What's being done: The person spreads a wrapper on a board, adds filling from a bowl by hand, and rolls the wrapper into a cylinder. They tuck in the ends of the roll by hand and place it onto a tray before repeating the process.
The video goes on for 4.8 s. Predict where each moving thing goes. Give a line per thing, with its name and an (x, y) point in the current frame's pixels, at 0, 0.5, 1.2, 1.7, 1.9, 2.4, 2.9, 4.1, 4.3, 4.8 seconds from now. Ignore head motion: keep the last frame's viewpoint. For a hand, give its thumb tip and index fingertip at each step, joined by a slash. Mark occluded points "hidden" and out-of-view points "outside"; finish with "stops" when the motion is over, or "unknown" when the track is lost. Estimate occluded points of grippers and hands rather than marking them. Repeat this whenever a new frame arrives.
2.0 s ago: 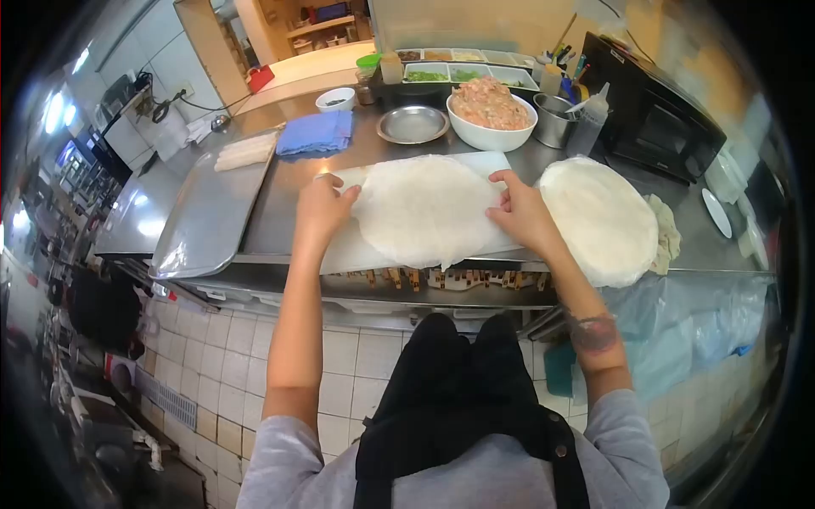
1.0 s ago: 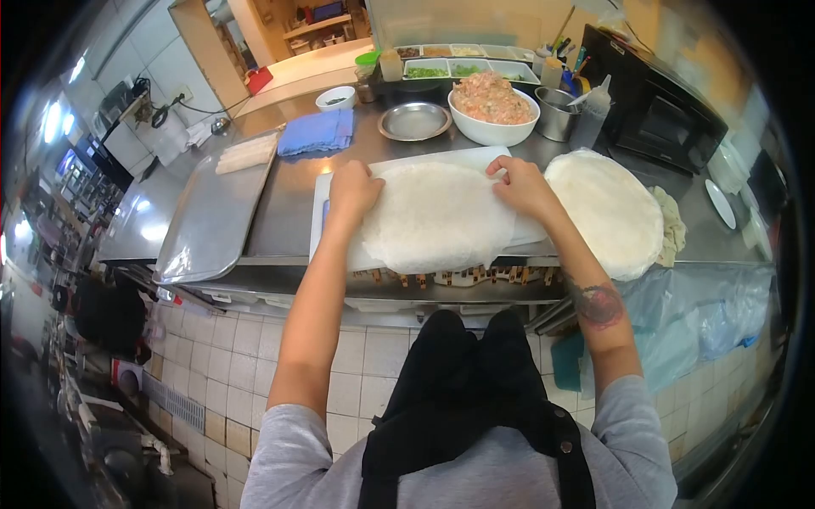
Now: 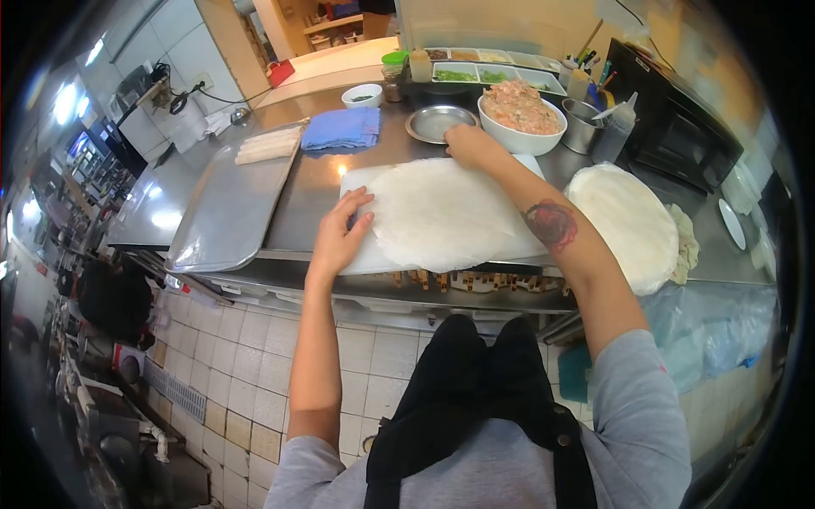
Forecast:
left hand: (374, 220)/(373, 200) (376, 220)/(375, 203) (374, 220)/(368, 194) (358, 217)/(355, 187) (355, 218)/(355, 186) (349, 217)/(349, 186) (356, 220)/(365, 194) stops
right hand: (452, 148)/(453, 149) (446, 151)/(438, 144) (491, 221)/(522, 203) (438, 153)/(446, 148) (384, 228)/(380, 193) (358, 252)/(368, 222) (434, 220)/(482, 181) (525, 129)/(538, 112) (523, 122)/(534, 110) (539, 129)/(547, 118)

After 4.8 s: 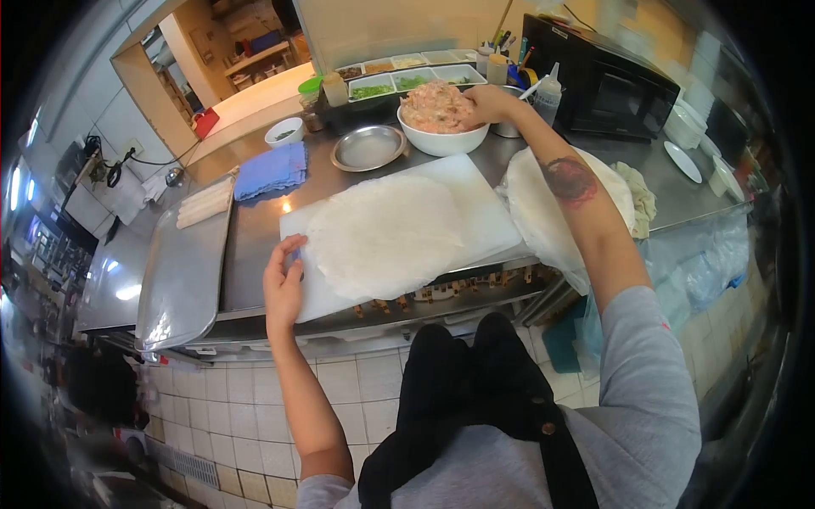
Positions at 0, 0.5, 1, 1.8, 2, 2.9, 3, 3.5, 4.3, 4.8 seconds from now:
portion of pink minced filling: hidden (463, 97) (371, 241) (376, 245) (372, 246) (358, 254) (360, 251) (368, 252) (388, 245) (391, 244)
left hand: (298, 263)/(300, 238) (297, 265)/(298, 239) (335, 251)/(333, 224) (371, 261)/(364, 234) (368, 258)/(363, 240) (348, 261)/(343, 237) (354, 263)/(349, 238) (348, 266)/(349, 251) (397, 254)/(389, 231) (402, 256)/(393, 239)
right hand: (464, 125)/(470, 111) (461, 98)/(462, 88) (377, 248)/(362, 231) (382, 257)/(368, 223) (383, 256)/(378, 237) (366, 257)/(367, 241) (371, 262)/(368, 245) (381, 255)/(374, 235) (413, 237)/(413, 227) (412, 251)/(407, 231)

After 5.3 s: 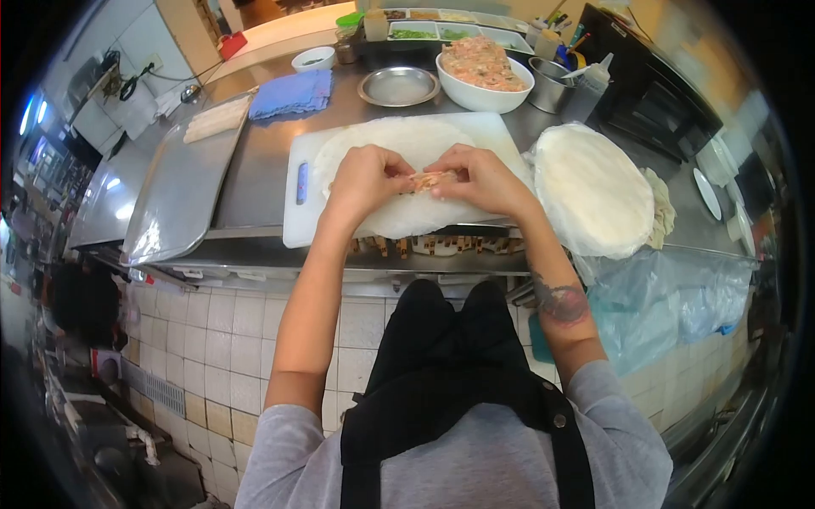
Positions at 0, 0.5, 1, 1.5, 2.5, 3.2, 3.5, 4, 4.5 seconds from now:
portion of pink minced filling: (416, 182) (409, 182) (397, 184) (394, 187) (413, 183) (419, 183) (400, 185) (391, 186) (363, 186)
left hand: (409, 186)/(406, 177) (401, 190)/(389, 170) (365, 187)/(354, 168) (373, 195)/(365, 171) (416, 190)/(415, 174) (431, 188)/(434, 166) (384, 194)/(385, 178) (348, 200)/(356, 179) (348, 200)/(349, 176)
right hand: (439, 194)/(427, 171) (507, 71)/(519, 76) (514, 104)/(513, 89) (420, 168)/(414, 160) (428, 193)/(427, 175) (450, 197)/(444, 169) (423, 186)/(419, 174) (426, 201)/(420, 173) (372, 186)/(372, 171)

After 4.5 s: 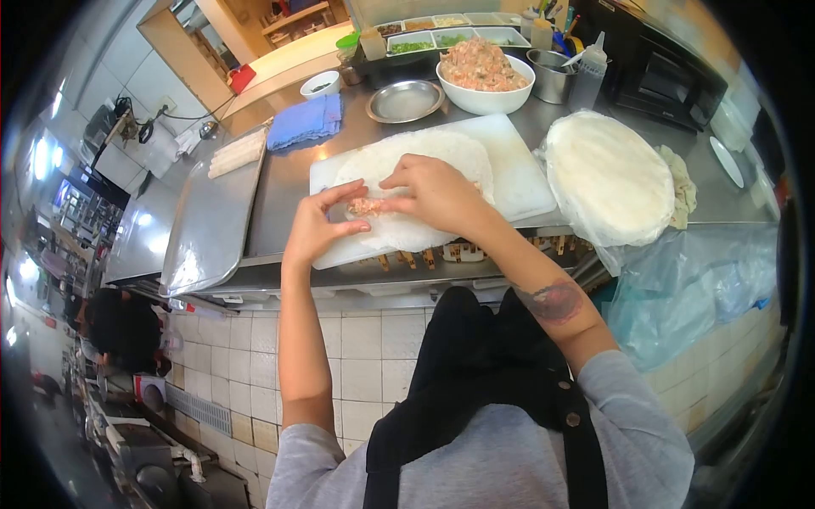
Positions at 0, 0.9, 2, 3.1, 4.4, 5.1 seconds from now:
portion of pink minced filling: (379, 205) (411, 202) (363, 206) (410, 202) (389, 203) (408, 200)
left hand: (367, 219)/(366, 197) (352, 204)/(340, 186) (368, 212)/(364, 196) (370, 204)/(366, 192) (369, 218)/(368, 197) (364, 220)/(363, 197)
right hand: (387, 204)/(387, 190) (508, 102)/(505, 93) (374, 204)/(374, 199) (429, 84)/(432, 82) (398, 215)/(400, 194) (465, 199)/(459, 181)

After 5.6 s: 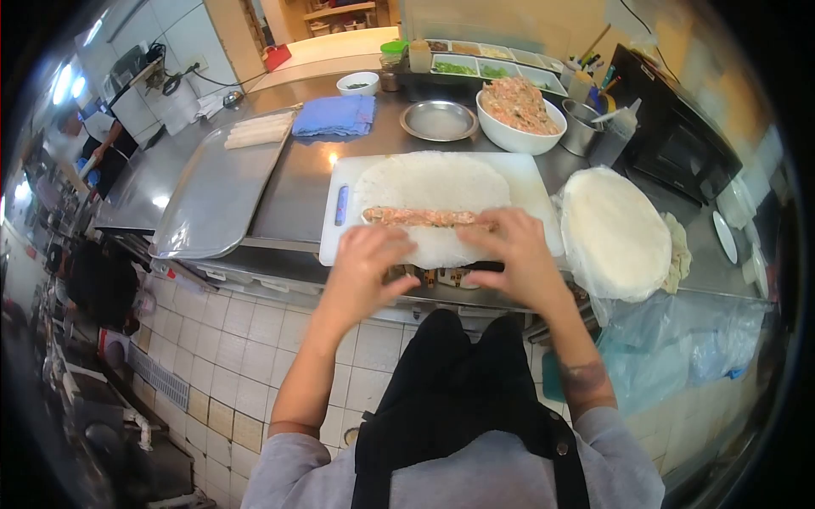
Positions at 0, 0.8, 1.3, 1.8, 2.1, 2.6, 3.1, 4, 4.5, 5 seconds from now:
thin round white wrapper: (432, 209) (437, 187) (429, 187) (423, 188) (420, 191) (421, 193) (443, 196) (419, 196) (415, 194) (423, 200)
portion of pink minced filling: (427, 218) (439, 202) (441, 203) hidden hidden hidden hidden hidden hidden hidden
left hand: (410, 279)/(411, 245) (399, 189)/(410, 178) (423, 242)/(431, 221) (405, 202)/(408, 190) (394, 211)/(393, 195) (391, 215)/(392, 199) (457, 216)/(459, 198) (387, 216)/(385, 199) stops
right hand: (474, 278)/(465, 233) (474, 170)/(468, 167) (482, 167)/(468, 152) (433, 204)/(431, 191) (431, 214)/(432, 199) (405, 213)/(406, 196) (474, 218)/(470, 206) (445, 221)/(446, 202) (418, 220)/(422, 200) (471, 225)/(473, 208)

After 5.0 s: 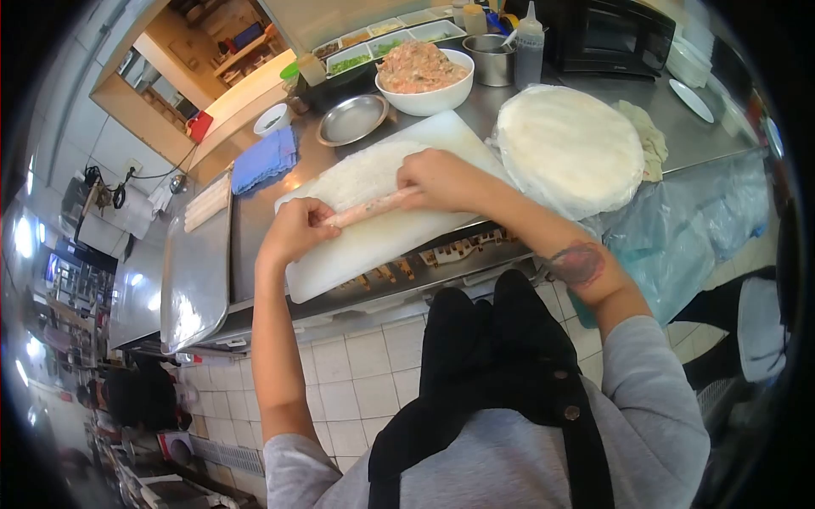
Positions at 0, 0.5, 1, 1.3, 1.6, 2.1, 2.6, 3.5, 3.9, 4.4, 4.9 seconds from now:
thin round white wrapper: (367, 201) (380, 193) (373, 194) (372, 194) (382, 191) (368, 202) (364, 197) (357, 196) (363, 194) (362, 185) (362, 182)
left hand: (332, 235)/(327, 221) (360, 219)/(352, 201) (417, 199)/(413, 184) (418, 199)/(412, 184) (378, 210)/(370, 190) (325, 238)/(320, 222) (318, 227)/(310, 221) (337, 219)/(342, 200) (322, 223)/(323, 207) (313, 207)/(313, 202) (345, 203)/(347, 188)
right hand: (411, 207)/(408, 190) (454, 173)/(453, 165) (435, 189)/(435, 180) (435, 193)/(429, 178) (452, 185)/(438, 161) (427, 198)/(413, 179) (417, 187)/(412, 177) (375, 209)/(365, 195) (414, 191)/(401, 178) (404, 171)/(403, 166) (385, 186)/(379, 176)

